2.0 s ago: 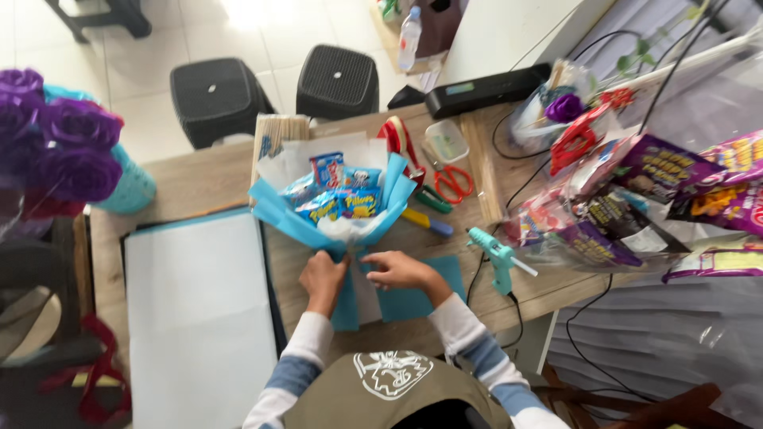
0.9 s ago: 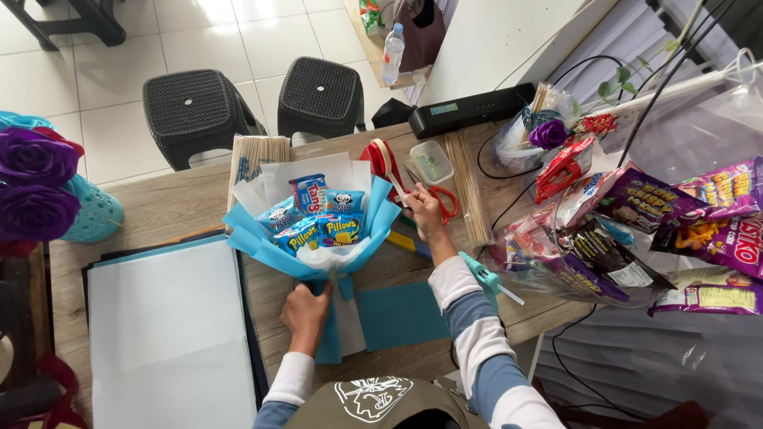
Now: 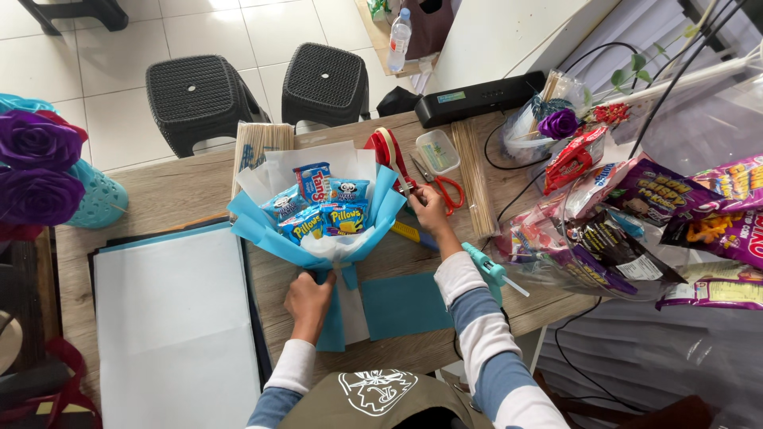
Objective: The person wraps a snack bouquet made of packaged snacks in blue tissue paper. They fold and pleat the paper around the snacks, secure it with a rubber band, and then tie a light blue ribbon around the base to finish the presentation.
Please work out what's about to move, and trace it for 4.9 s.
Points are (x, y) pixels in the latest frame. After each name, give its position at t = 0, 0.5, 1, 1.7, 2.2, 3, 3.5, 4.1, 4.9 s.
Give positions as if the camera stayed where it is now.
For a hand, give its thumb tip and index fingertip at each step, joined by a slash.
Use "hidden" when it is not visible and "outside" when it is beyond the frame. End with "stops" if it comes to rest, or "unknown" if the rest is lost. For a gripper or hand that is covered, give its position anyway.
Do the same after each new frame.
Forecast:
strip of clear tape: (410, 191) (414, 208) (343, 279) hidden hidden hidden hidden hidden hidden
right hand: (406, 196)/(407, 196) (417, 213)/(419, 213) (349, 282)/(345, 278) (339, 266)/(338, 264) stops

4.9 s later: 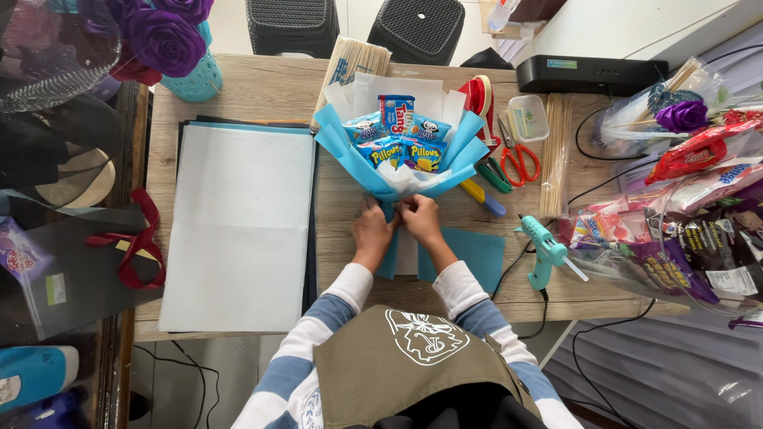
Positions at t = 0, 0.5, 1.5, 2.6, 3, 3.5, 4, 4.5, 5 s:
left hand: (400, 214)/(375, 204) (398, 213)/(376, 205) (396, 212)/(376, 206) (396, 203)/(380, 209) (393, 200)/(379, 211) (396, 199)/(380, 210) (400, 198)/(377, 204) stops
right hand: (400, 204)/(399, 202) (398, 202)/(400, 203) (394, 206)/(396, 206) (401, 203)/(401, 205) (403, 200)/(406, 204) (403, 201)/(408, 206) (406, 200)/(417, 203) (409, 200)/(421, 202) (403, 199)/(413, 195)

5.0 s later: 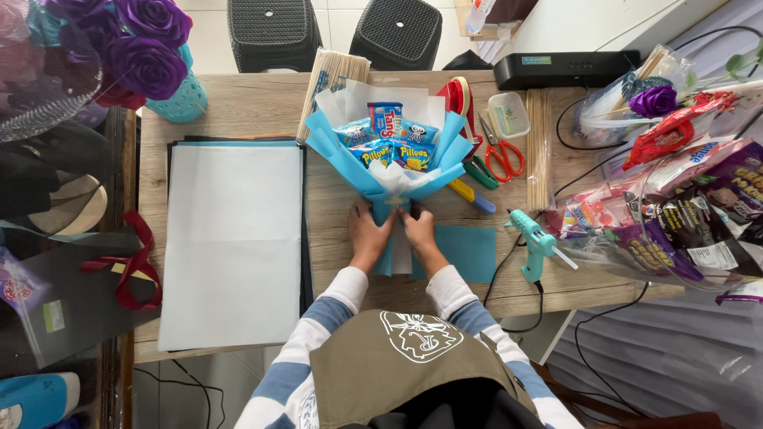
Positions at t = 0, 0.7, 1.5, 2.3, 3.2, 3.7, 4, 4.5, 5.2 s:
snack bouquet in blue and white paper: (392, 166) (358, 129) (363, 122) (361, 131) (397, 149) (396, 156) stops
strip of clear tape: hidden (469, 141) (468, 130) (468, 152) (347, 187) (347, 180) stops
left hand: (392, 207)/(372, 206) (357, 184)/(337, 161) (354, 177)/(338, 158) (357, 181)/(341, 161) (345, 205)/(344, 177) (347, 211)/(343, 184) stops
right hand: (393, 202)/(403, 198) (475, 146)/(476, 138) (471, 138)/(471, 140) (474, 159)/(470, 158) (354, 182)/(350, 178) (353, 182)/(351, 179) (355, 185)/(352, 182) (354, 185)/(345, 160) (358, 184)/(350, 163)

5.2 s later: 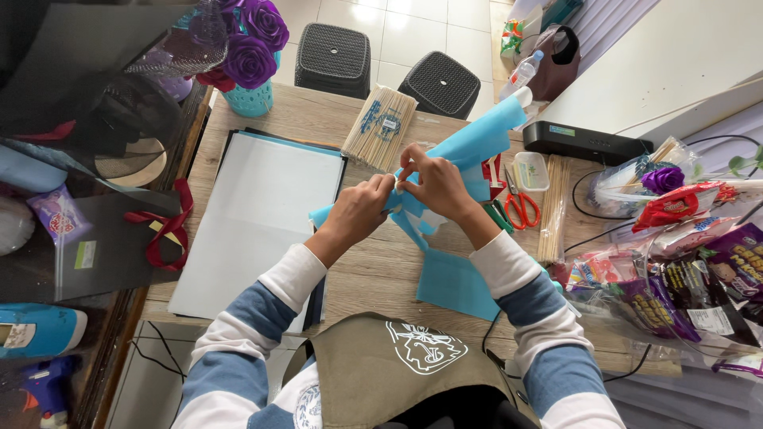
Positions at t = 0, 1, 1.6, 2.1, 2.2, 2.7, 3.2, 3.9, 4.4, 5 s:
snack bouquet in blue and white paper: (439, 174) (447, 176) (445, 177) (447, 174) (446, 173) (444, 172) (423, 173) (406, 176) (369, 191) (323, 218)
strip of clear tape: (397, 180) (402, 179) (399, 189) (400, 191) (401, 191) (399, 194) (410, 213) hidden hidden hidden
left hand: (381, 212)/(390, 187) (383, 199)/(399, 180) (389, 218)/(403, 188) (394, 220)/(405, 196) (395, 221)/(406, 197) (396, 222)/(405, 202) (393, 217)/(391, 194) (393, 222)/(379, 215) (367, 228)/(352, 235) (340, 253)/(326, 265)
right hand: (405, 188)/(404, 166) (409, 183)/(418, 162) (415, 186)/(420, 182) (416, 204)/(425, 204) (416, 204)/(425, 204) (419, 203)/(424, 207) (418, 217)/(431, 225) (409, 213)/(413, 216) (380, 225)/(384, 232) (347, 246)/(353, 248)

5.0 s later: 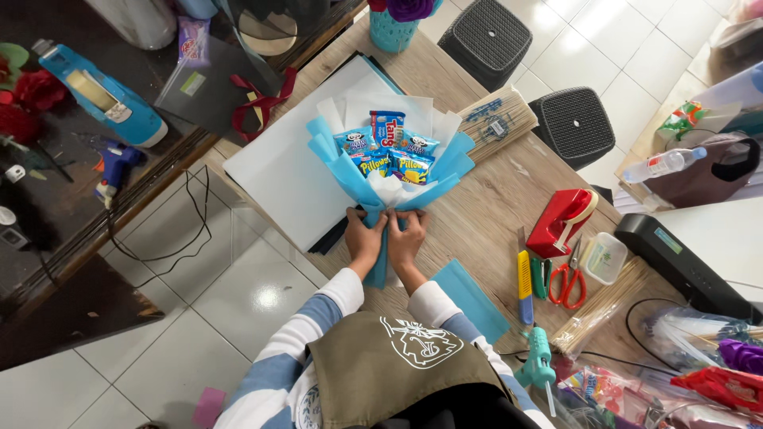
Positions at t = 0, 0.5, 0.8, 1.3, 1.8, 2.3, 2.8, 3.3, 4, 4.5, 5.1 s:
snack bouquet in blue and white paper: (387, 174) (391, 174) (393, 175) (392, 177) (394, 182) (418, 189) (470, 182) (473, 177) (475, 179) (479, 184) (478, 189)
left hand: (382, 212)/(364, 215) (384, 211)/(364, 213) (384, 211)/(365, 212) (385, 212)/(367, 215) (366, 221)/(367, 219) (389, 224)/(389, 221) (418, 212)/(423, 207) (415, 226)/(424, 221) (413, 226)/(424, 219) (434, 255)/(423, 225) (447, 286)/(449, 263)
right hand: (392, 211)/(396, 217) (393, 212)/(403, 221) (400, 211)/(405, 217) (394, 211)/(412, 216) (393, 218)/(409, 217) (410, 221)/(424, 222) (453, 210)/(458, 217) (422, 259)/(430, 259) (424, 273)/(432, 263) (443, 279)/(434, 262) (484, 300)/(487, 295)

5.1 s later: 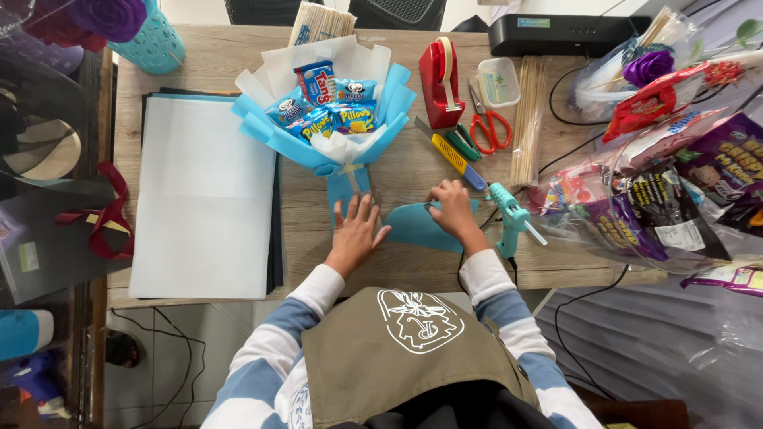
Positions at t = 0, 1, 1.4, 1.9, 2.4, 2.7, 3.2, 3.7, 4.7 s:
small light blue paper sheet: (428, 225) (472, 217) (439, 195) (423, 207) (410, 198) (409, 188) (406, 204) (397, 208) (372, 209)
left hand: (389, 227)/(376, 208) (450, 212)/(446, 158) (416, 178)/(408, 175) (419, 174)/(410, 149) (415, 183)/(408, 152) (412, 176)/(407, 145) (405, 186)/(413, 168) (394, 184)/(397, 167) (359, 191)/(361, 185)
right hand: (431, 208)/(430, 203) (462, 199)/(456, 192) (465, 171)/(476, 166) (440, 174)/(441, 172) (418, 177)/(445, 153) (417, 179)/(434, 157) (412, 177)/(411, 169) (400, 172)/(404, 160) (370, 182)/(371, 177)

